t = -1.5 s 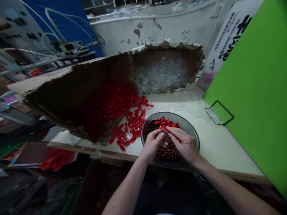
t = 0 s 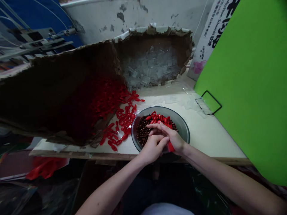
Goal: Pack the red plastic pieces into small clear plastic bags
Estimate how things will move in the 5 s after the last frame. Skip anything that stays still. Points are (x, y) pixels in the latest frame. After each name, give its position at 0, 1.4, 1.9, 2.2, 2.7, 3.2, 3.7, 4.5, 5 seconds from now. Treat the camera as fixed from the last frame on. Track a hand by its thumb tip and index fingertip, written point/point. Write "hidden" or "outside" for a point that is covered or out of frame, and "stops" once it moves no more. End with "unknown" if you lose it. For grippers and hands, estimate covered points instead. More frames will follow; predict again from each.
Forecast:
clear bead container with red cap: (170, 146) (104, 158) (129, 144) (136, 146) (145, 149) (128, 153) (96, 173) (105, 163) hidden
small clear plastic container: hidden hidden (166, 126) (159, 133) (147, 138) (150, 128) (157, 127) (162, 139) (154, 136)
left hand: (169, 138)/(165, 149) (105, 153)/(103, 151) (118, 137)/(130, 132) (139, 147)/(138, 133) (147, 152)/(143, 134) (130, 154)/(128, 141) (102, 173)/(96, 166) (110, 162)/(106, 155) unknown
right hand: (161, 123)/(149, 128) (185, 115)/(184, 116) (169, 126)/(167, 123) (162, 133)/(157, 131) (150, 138)/(149, 143) (154, 128)/(151, 127) (160, 130)/(159, 124) (162, 140)/(161, 139) (158, 139)/(157, 143)

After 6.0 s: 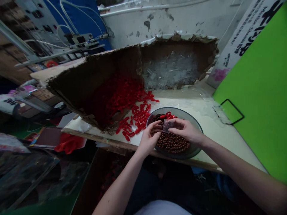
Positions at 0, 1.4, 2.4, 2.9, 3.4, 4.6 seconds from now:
left hand: (162, 133)/(162, 122) (167, 125)/(168, 124) (162, 117)/(167, 121) (168, 126)/(167, 122) (167, 127)/(167, 122) (168, 128)/(167, 122)
right hand: (169, 130)/(165, 123) (178, 128)/(171, 121) (183, 122)/(178, 116) (179, 135)/(175, 136) (171, 139)/(169, 138) (176, 140)/(173, 138)

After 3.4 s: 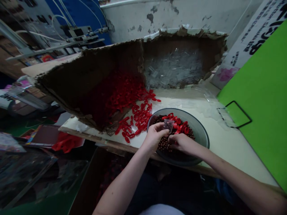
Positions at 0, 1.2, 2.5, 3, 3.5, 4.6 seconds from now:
small clear plastic container: (168, 126) (170, 129) (173, 134) (171, 135) (170, 134) (180, 148)
red plastic cap: hidden hidden (180, 129) (178, 131) (173, 127) (184, 150)
left hand: (171, 131)/(170, 126) (173, 134)/(172, 126) (175, 133)/(177, 132) (173, 135)/(175, 135) (171, 130)/(171, 133) (182, 137)/(176, 150)
right hand: (173, 142)/(171, 142) (178, 144)/(175, 141) (180, 134)/(175, 126) (177, 136)/(173, 129) (179, 130)/(172, 123) (181, 120)/(165, 124)

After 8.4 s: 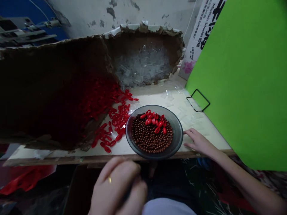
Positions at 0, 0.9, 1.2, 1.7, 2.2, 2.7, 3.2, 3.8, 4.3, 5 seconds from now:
small clear plastic container: hidden hidden (190, 127) (154, 132) (148, 131) (143, 131) (146, 125) (142, 126) (148, 129) (149, 133)
red plastic cap: hidden hidden hidden hidden hidden hidden hidden hidden (154, 120) (150, 126)
left hand: (134, 183)/(146, 177) (146, 134)/(149, 131) (148, 133)/(151, 129) (148, 134)/(150, 132) (134, 126)/(136, 120) (135, 129)/(137, 120) (148, 132)/(147, 121) (146, 132)/(143, 121) (150, 129)/(149, 126) (152, 132)/(153, 128)
right hand: (185, 143)/(182, 135) (187, 141)/(185, 137) (191, 132)/(190, 127) (155, 133)/(154, 130) (143, 135)/(144, 135) (145, 131)/(145, 127) (156, 117)/(153, 117) (155, 132)/(155, 130) (158, 123)/(153, 118) (157, 132)/(148, 123)

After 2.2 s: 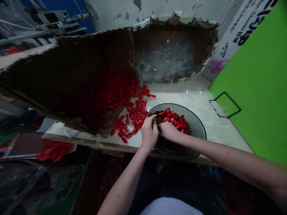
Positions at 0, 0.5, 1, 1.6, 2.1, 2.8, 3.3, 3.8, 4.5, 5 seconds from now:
small clear plastic container: (169, 129) (163, 128) (170, 122) (166, 122) (171, 126) (173, 130) (180, 132) (189, 143) (181, 136) (171, 132)
red plastic cap: hidden hidden hidden hidden (179, 118) (175, 124) (184, 125) (195, 144) (186, 134) (174, 125)
left hand: (154, 122)/(158, 116) (155, 125)/(159, 116) (173, 129)/(171, 118) (171, 129)/(168, 118) (175, 127)/(172, 124) (178, 129)/(177, 126) (183, 130)/(184, 128) (191, 135)/(187, 146) (187, 132)/(182, 136) (175, 124)/(172, 128)
right hand: (160, 132)/(160, 132) (166, 128)/(165, 124) (182, 115)/(176, 115) (173, 131)/(173, 129) (184, 122)/(178, 115) (183, 130)/(174, 120) (190, 123)/(181, 118) (185, 113)/(167, 119) (221, 106)/(205, 107) (195, 147)/(196, 144)

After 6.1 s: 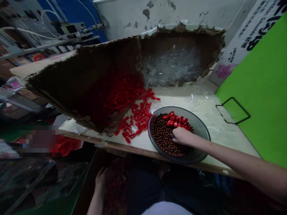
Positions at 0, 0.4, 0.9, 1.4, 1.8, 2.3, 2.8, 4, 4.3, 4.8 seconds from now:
small clear plastic container: hidden (162, 128) (171, 127) (176, 132) (174, 134) (176, 127) (178, 129) (171, 124) (163, 123) (165, 125)
right hand: (174, 139)/(175, 140) (163, 131)/(163, 131) (171, 134)/(170, 127) (179, 136)/(176, 125) (181, 134)/(180, 132) (179, 128)/(175, 122) (178, 131)/(176, 124) (183, 124)/(179, 121) (173, 125)/(173, 124) (174, 121)/(174, 119)

